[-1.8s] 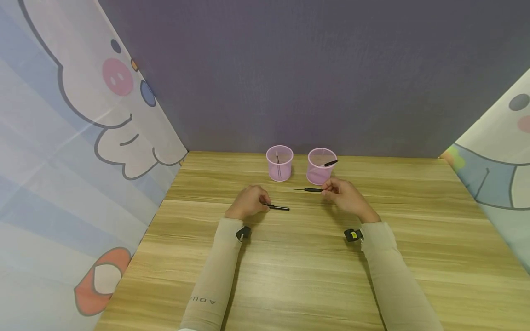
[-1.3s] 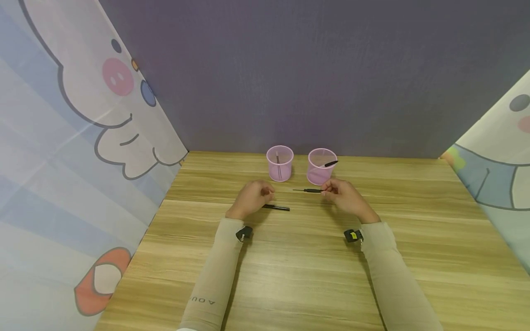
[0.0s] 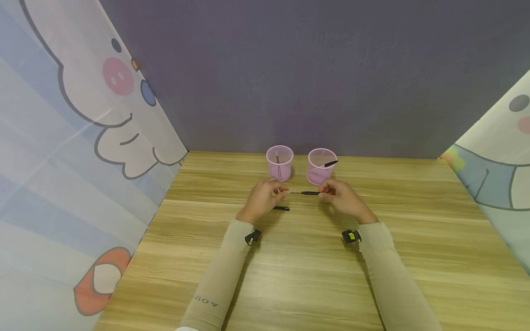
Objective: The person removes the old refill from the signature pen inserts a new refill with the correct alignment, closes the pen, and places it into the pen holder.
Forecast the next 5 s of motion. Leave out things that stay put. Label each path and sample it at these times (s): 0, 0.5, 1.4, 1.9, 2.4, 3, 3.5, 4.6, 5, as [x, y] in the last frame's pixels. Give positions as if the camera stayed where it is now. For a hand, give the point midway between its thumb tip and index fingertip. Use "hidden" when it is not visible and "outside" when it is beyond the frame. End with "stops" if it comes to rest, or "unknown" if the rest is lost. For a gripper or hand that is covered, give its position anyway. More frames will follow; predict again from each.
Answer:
left hand: [287, 194] [288, 195] [286, 196] [284, 196] [285, 196] [283, 195] [281, 194] [277, 193] [275, 192]

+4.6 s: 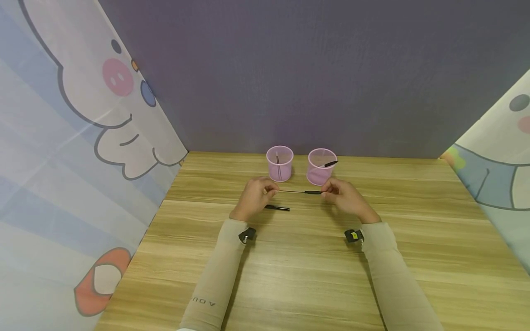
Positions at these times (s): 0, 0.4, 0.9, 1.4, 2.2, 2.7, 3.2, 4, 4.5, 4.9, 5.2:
thin pen refill: [291, 191] [291, 191] [289, 190] [287, 191] [285, 191] [284, 193] [280, 196] [277, 199] stops
left hand: [277, 193] [275, 192] [274, 192] [273, 191] [271, 192] [269, 194] [267, 196] [264, 199] stops

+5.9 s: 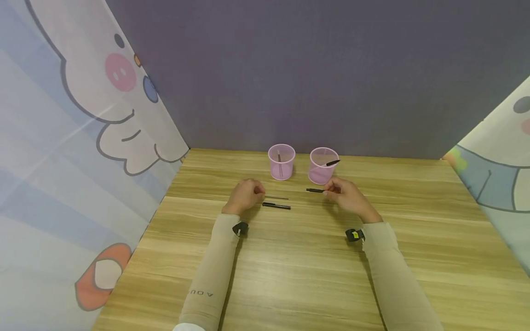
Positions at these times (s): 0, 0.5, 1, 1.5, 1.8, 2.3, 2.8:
left hand: [263, 197] [264, 182] [268, 156] [272, 153] stops

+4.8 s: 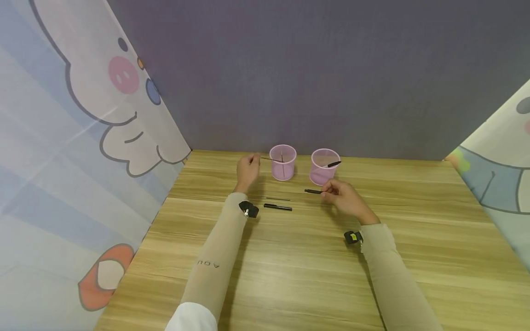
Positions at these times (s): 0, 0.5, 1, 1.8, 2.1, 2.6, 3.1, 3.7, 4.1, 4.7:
thin pen refill: [271, 159] [276, 165] [279, 179] [282, 186] [284, 187] [286, 189] [288, 188] stops
left hand: [256, 159] [261, 173] [264, 182] [267, 187] [269, 188] [270, 189] [272, 189] [272, 190] stops

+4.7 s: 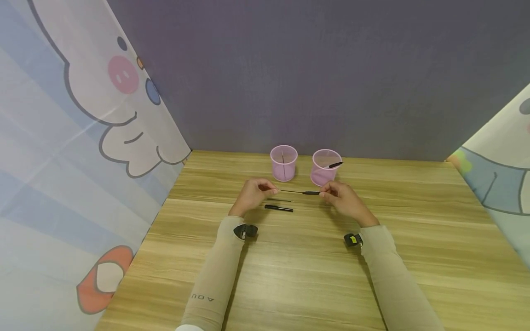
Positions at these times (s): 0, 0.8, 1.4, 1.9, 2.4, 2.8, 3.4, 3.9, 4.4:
left hand: [276, 194] [277, 192] [280, 193] [283, 194] [285, 195] [287, 195] [287, 195] [285, 191] [275, 205]

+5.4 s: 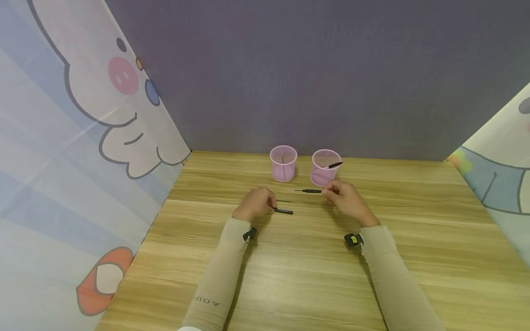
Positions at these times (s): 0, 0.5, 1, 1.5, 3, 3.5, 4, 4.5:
black pen barrel with clip: [279, 211] [280, 210] [282, 206] [280, 200] [277, 194] [277, 195] stops
left hand: [272, 213] [274, 213] [277, 208] [276, 203] [271, 197] [272, 197] stops

